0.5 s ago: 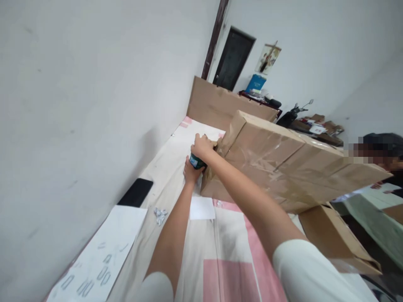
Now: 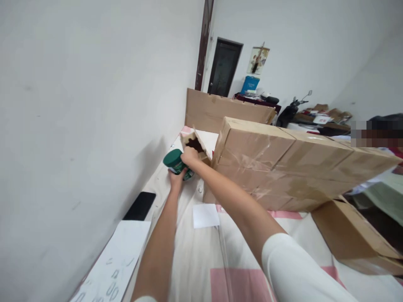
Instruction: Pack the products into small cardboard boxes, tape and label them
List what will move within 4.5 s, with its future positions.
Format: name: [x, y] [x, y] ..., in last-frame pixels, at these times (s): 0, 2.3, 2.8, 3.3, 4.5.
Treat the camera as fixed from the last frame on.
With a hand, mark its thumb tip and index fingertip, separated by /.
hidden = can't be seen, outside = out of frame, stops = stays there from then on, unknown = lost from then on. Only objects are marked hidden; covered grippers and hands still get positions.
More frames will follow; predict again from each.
green canister: [176, 164] hidden outside outside outside
small cardboard box with ragged flaps: [196, 147] outside outside hidden outside
left hand: [182, 165]/[178, 164] outside outside unknown

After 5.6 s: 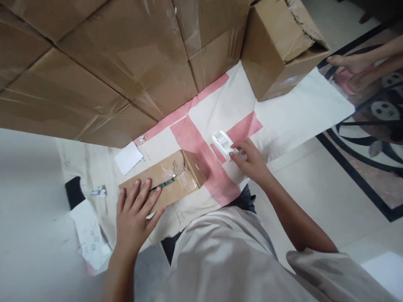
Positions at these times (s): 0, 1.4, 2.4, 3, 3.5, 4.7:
small cardboard box with ragged flaps: [165, 182] [162, 183] [162, 183] [162, 183] [166, 177] [162, 202]
left hand: [163, 204]/[159, 188] [237, 154]/[223, 138] [237, 154]/[224, 138] [200, 214]/[200, 215] [155, 199]/[140, 187] [142, 221]/[142, 211]
right hand: [231, 153]/[231, 150] [232, 157]/[240, 166] [232, 159]/[235, 165] [216, 180]/[221, 168] [201, 165]/[200, 156] [128, 151]/[129, 148]

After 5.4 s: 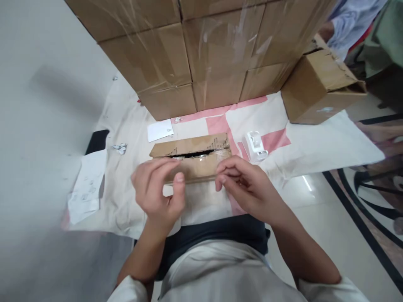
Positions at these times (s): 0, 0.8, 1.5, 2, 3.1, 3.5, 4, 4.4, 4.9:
small cardboard box with ragged flaps: [192, 158] [192, 158] [188, 166] [189, 165] [191, 163] [190, 158] [191, 159] [176, 171] [152, 178]
strip of clear tape: [198, 164] [186, 200] [175, 159] [181, 159] hidden hidden hidden hidden hidden
left hand: [181, 172]/[182, 163] [183, 202]/[183, 198] [167, 159]/[164, 169] [180, 162]/[175, 160] [180, 158]/[174, 133] [165, 155]/[143, 133] [164, 154]/[147, 136] [147, 166]/[143, 148] [117, 173]/[120, 156]
right hand: [223, 177]/[219, 175] [193, 210]/[186, 213] [193, 165]/[190, 149] [194, 165]/[192, 149] [227, 156]/[222, 142] [230, 156]/[223, 147] [233, 162]/[227, 157] [218, 177]/[215, 171] [186, 140]/[180, 141]

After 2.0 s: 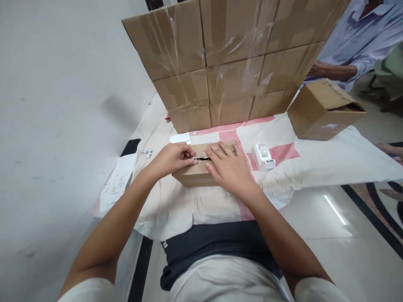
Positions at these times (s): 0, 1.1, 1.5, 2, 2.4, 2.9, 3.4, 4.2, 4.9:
small cardboard box with ragged flaps: [203, 165] [205, 163] [204, 162] [204, 163] [192, 170] [171, 176] [174, 180] [165, 181] [166, 179]
tiny white label: hidden hidden hidden hidden hidden hidden [189, 139] [210, 166] [206, 168]
left hand: [197, 160]/[192, 159] [196, 157]/[193, 139] [185, 155]/[169, 139] [184, 155]/[172, 142] [170, 163]/[168, 150] [148, 166]/[149, 156] [148, 166]/[151, 159] [146, 162]/[149, 155] [148, 160]/[150, 155]
right hand: [208, 162]/[206, 151] [235, 154]/[231, 144] [239, 161]/[233, 154] [241, 167]/[236, 162] [228, 180]/[225, 173] [201, 148]/[196, 149] [190, 138]/[189, 141] [214, 169]/[211, 166] [209, 172]/[206, 168]

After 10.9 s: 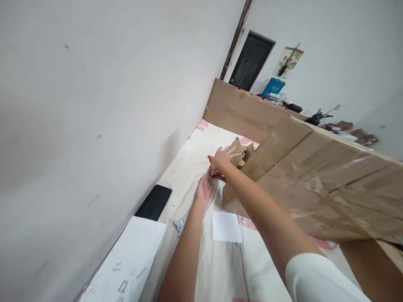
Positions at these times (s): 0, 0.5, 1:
red snack packet: [215, 169] [210, 166] [191, 172]
small open cardboard box: [241, 154] [229, 155] [211, 155]
left hand: [203, 174]/[207, 173] [201, 177]/[201, 173] [194, 174]/[190, 172]
right hand: [209, 157]/[220, 148] [211, 153]/[213, 153] [201, 171]/[198, 165]

